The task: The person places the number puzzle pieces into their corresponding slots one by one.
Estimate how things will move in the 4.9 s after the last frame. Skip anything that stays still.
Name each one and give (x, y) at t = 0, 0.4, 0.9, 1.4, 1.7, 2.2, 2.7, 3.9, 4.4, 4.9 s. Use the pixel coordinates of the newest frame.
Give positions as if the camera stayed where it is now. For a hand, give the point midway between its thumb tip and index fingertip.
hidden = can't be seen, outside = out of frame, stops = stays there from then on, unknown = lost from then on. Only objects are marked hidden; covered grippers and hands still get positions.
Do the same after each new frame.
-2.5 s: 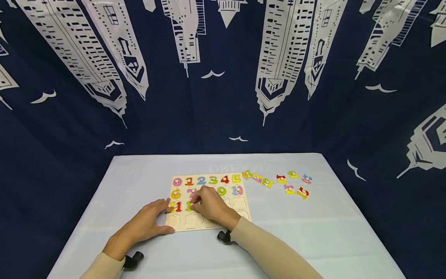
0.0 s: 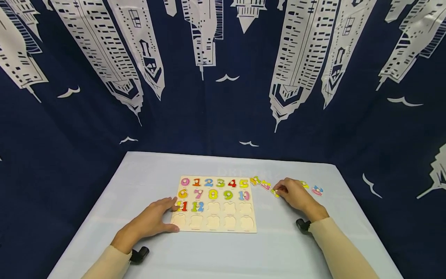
yellow and green number 13 piece: (276, 191) (271, 193) (246, 200) (218, 206) (214, 207) stops
right hand: (280, 191) (275, 191) (250, 199) (221, 205) (217, 207) (219, 207) (221, 207) (278, 193) (302, 199) (301, 198)

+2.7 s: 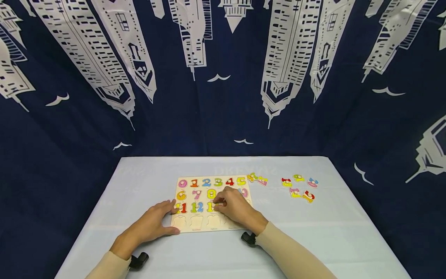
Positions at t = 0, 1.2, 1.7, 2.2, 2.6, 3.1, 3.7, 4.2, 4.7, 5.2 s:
pink and yellow number 14 piece: (295, 193) hidden (294, 191) (292, 192) (284, 190) (263, 192) (234, 202) (227, 205) stops
right hand: (219, 206) (274, 188) (298, 192) (297, 192) (289, 190) (267, 192) (239, 201) (231, 204) (231, 204) (251, 200)

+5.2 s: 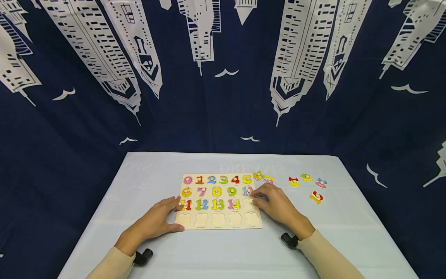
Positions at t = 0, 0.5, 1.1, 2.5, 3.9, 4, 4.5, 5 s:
yellow and red number 15 piece: (316, 197) (317, 197) (317, 197) (286, 198) (249, 204) stops
right hand: (258, 199) (292, 192) (314, 196) (291, 198) (252, 205) (252, 205) (261, 188) (263, 175)

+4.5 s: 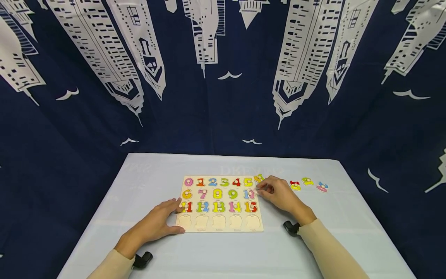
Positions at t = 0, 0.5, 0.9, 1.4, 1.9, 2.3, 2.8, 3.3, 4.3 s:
green and orange number 16 piece: (259, 178) (259, 178) (259, 179) (261, 178) (255, 180) (240, 192) (213, 212) (191, 222) (186, 221)
right hand: (263, 191) (264, 178) (264, 178) (266, 178) (259, 181) (244, 189) (217, 211) (194, 221) (195, 219)

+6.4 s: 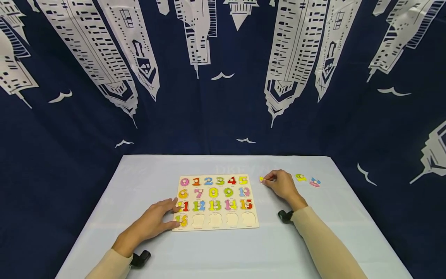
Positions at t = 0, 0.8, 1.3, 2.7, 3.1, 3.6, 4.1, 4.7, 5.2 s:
yellow and pink number 17 piece: (264, 180) (241, 191) (219, 207) (198, 220) stops
red and yellow number 18 piece: (288, 181) (288, 181) (288, 181) (288, 181) (288, 181) (288, 181) (288, 181) (286, 181) (275, 184)
right hand: (268, 181) (246, 192) (224, 206) (204, 220) (218, 210) (256, 188) (287, 178) (291, 182) (280, 183)

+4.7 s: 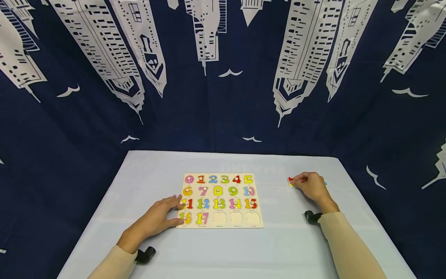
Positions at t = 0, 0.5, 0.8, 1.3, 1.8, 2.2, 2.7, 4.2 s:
red and yellow number 18 piece: (293, 181) (281, 184) (267, 187) (240, 204) (219, 218) stops
right hand: (297, 182) (286, 183) (272, 187) (246, 204) (225, 218) (223, 218) (227, 216) (309, 179)

